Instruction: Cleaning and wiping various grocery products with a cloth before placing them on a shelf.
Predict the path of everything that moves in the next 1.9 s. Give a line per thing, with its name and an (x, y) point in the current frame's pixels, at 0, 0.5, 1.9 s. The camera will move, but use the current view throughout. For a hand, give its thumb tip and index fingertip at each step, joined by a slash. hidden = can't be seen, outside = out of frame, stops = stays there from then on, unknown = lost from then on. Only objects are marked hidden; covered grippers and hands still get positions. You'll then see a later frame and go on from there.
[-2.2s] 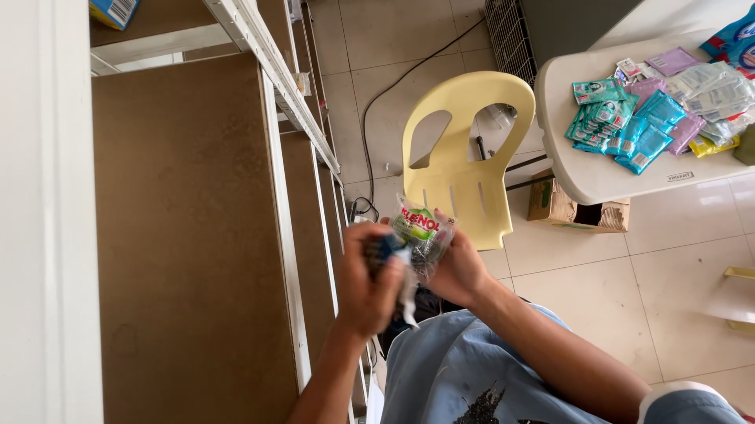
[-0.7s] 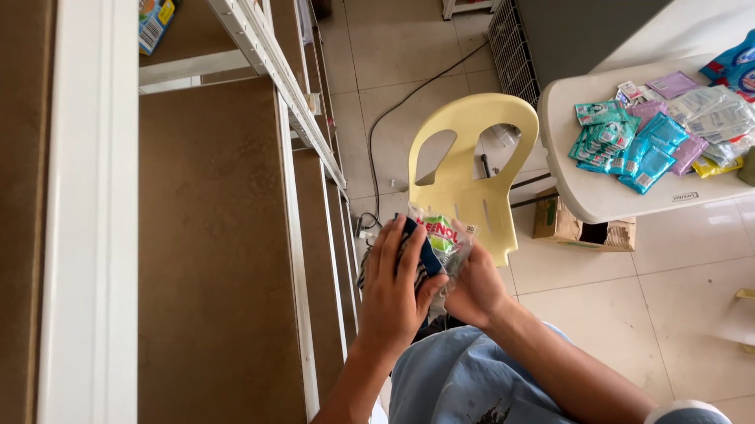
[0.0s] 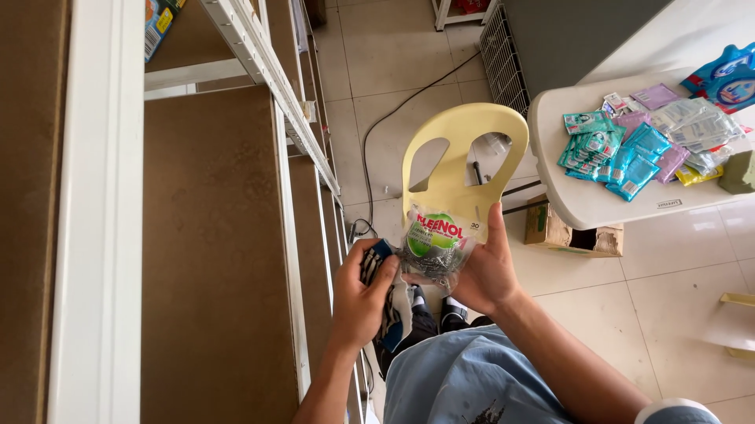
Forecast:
navy and white striped cloth: (387, 289) (369, 278) (371, 246)
Kleenol steel scrubber packet: (435, 245) (414, 254) outside
left hand: (398, 259)/(394, 249) (378, 245)/(379, 249) (383, 245)/(381, 244)
right hand: (503, 205)/(422, 207) (420, 262)/(413, 234) outside

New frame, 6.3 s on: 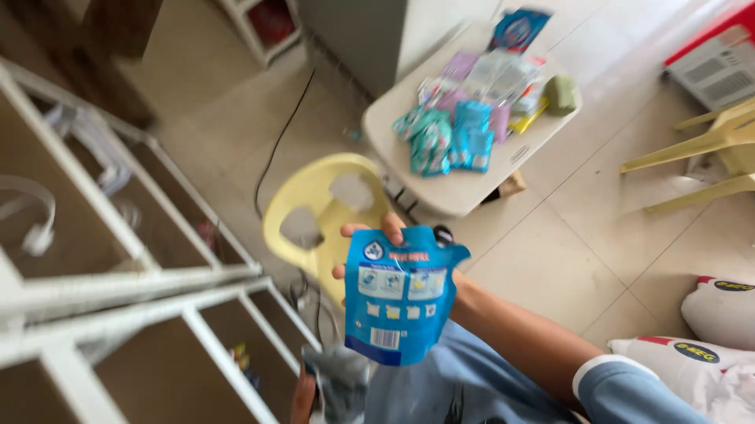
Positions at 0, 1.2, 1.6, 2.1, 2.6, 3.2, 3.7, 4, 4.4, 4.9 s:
navy and white striped cloth: (339, 379) (291, 401) (298, 404) (294, 407) (286, 404) (286, 407) (295, 410) (292, 409) (292, 415) (280, 415)
blue refill pouch: (399, 294) (366, 369) (359, 369) (342, 373) (346, 371) (358, 384) (350, 393) (365, 386) (367, 388) (364, 379)
left hand: (317, 419)/(313, 386) (328, 414)/(297, 371) (336, 418)/(301, 366) outside/(297, 370) (317, 422)/(285, 373) (321, 423)/(299, 364) outside/(318, 370) outside/(307, 366) outside/(311, 368) outside/(306, 372)
right hand: (411, 231)/(407, 245) (356, 312)/(322, 339) (358, 316)/(321, 341) (336, 322)/(302, 333) (362, 334)/(331, 325) (339, 341)/(315, 354) (325, 344)/(296, 358) (343, 337)/(320, 361) (345, 340)/(318, 358) (353, 337)/(329, 356)

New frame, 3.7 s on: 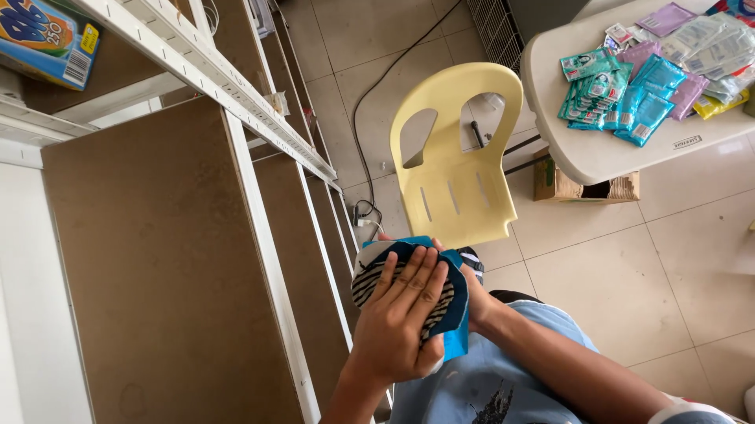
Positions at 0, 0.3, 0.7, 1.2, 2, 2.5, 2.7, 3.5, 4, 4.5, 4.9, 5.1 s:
navy and white striped cloth: (407, 289) (404, 286) (405, 291) (393, 286) (387, 283) (392, 280) (377, 271) (397, 281) (399, 281) (402, 283) (384, 293) (370, 272)
blue refill pouch: (439, 304) (438, 308) (440, 311) (439, 302) (438, 285) (440, 280) (435, 289) (441, 306) (444, 317) (442, 323) (425, 341) (416, 337)
left hand: (435, 317)/(438, 261) (429, 312)/(427, 254) (434, 317)/(430, 258) (425, 317)/(426, 259) (417, 312)/(414, 255) (424, 306)/(413, 248) (409, 296)/(387, 236) (431, 313)/(434, 257) (436, 310)/(436, 252) (437, 318)/(445, 260) (423, 286)/(403, 261) (384, 255)/(365, 266)
right hand: (431, 248)/(390, 253) (433, 255)/(397, 270) (435, 258)/(398, 267) (441, 259)/(407, 269) (465, 241)/(417, 252) (460, 237)/(418, 242) (476, 260)/(420, 247) (435, 239)/(392, 254) (435, 243)/(392, 259) (428, 256)/(393, 266) (407, 284)/(381, 298) (408, 290)/(388, 302)

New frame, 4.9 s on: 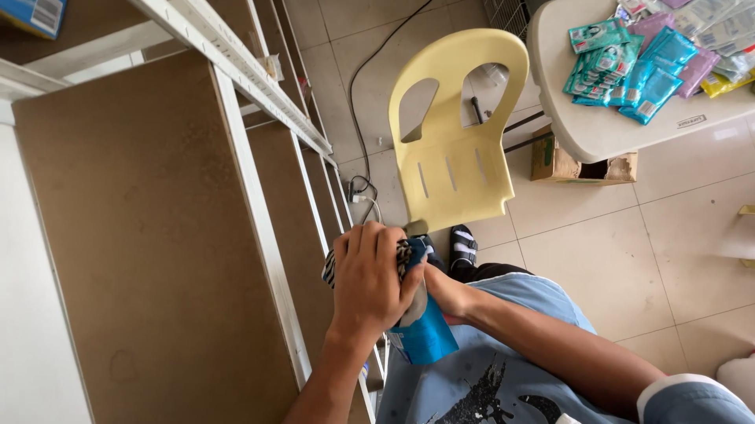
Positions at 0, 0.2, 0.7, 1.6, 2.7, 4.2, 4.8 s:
navy and white striped cloth: (383, 265) (369, 243) (389, 267) (382, 241) (393, 250) (397, 254) (413, 268)
blue refill pouch: (420, 316) (411, 311) (434, 270) (422, 265) (440, 287) (443, 269) (398, 244)
left hand: (424, 260)/(404, 233) (385, 226)/(364, 237) (444, 290)/(427, 234) (401, 275)/(396, 221) (429, 285)/(424, 224) (442, 312)/(451, 255) (455, 341)/(470, 279)
right hand: (405, 258)/(377, 271) (405, 265)/(384, 276) (433, 230)/(399, 239) (434, 219)/(398, 233) (429, 235)/(396, 245) (431, 219)/(399, 231) (438, 222)/(396, 228)

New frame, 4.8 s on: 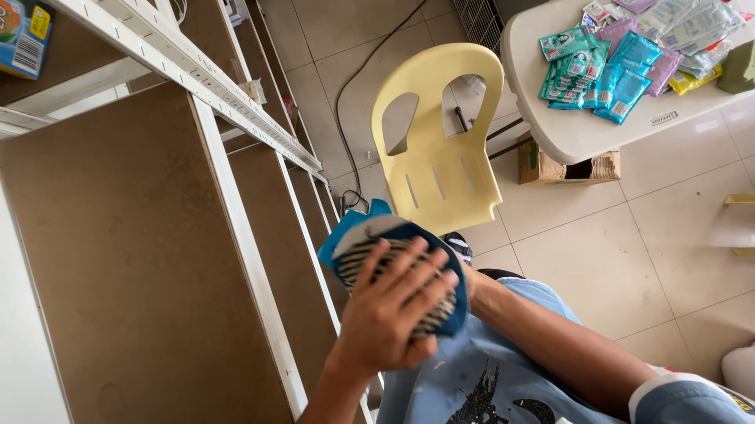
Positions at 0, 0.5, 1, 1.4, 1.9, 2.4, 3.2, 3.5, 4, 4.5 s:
navy and white striped cloth: (399, 274) (405, 275) (411, 287) (373, 255) (390, 264) (391, 267) (396, 282) (397, 289) (399, 298) (400, 292)
blue refill pouch: (387, 253) (387, 248) (380, 245) (428, 275) (415, 250) (432, 237) (425, 220) stops
left hand: (441, 343)/(456, 282) (444, 342)/(459, 281) (455, 344)/(466, 286) (413, 287)/(405, 228) (421, 303)/(425, 240) (408, 296)/(414, 242) (410, 327)/(427, 275) (408, 339)/(421, 282) (416, 355)/(430, 292) (419, 357)/(436, 288)
right hand: (424, 229)/(383, 237) (424, 225)/(385, 243) (424, 239)/(392, 241) (429, 236)/(396, 242) (442, 211)/(401, 218) (475, 188)/(408, 202) (484, 186)/(413, 191) (478, 190)/(411, 196) (477, 194)/(413, 200) (482, 201)/(419, 200)

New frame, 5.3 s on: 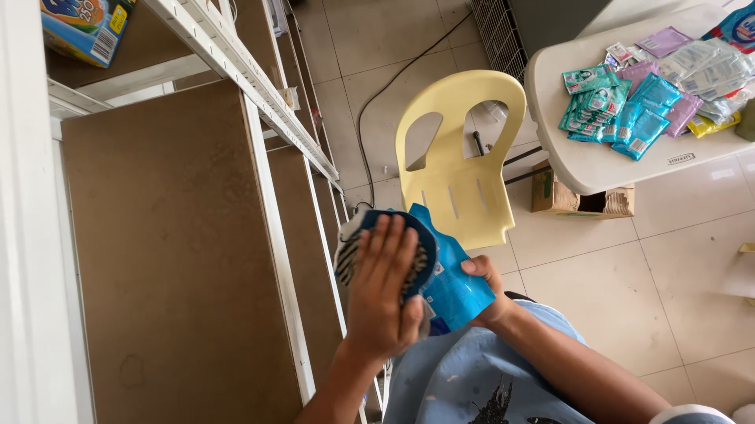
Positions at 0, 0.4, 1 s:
blue refill pouch: (439, 271) (443, 255) (438, 266)
left hand: (411, 284)/(405, 226) (431, 295)/(428, 234) (412, 277)/(409, 220)
right hand: (466, 263)/(417, 251) (484, 244)/(428, 223) (471, 253)/(423, 233)

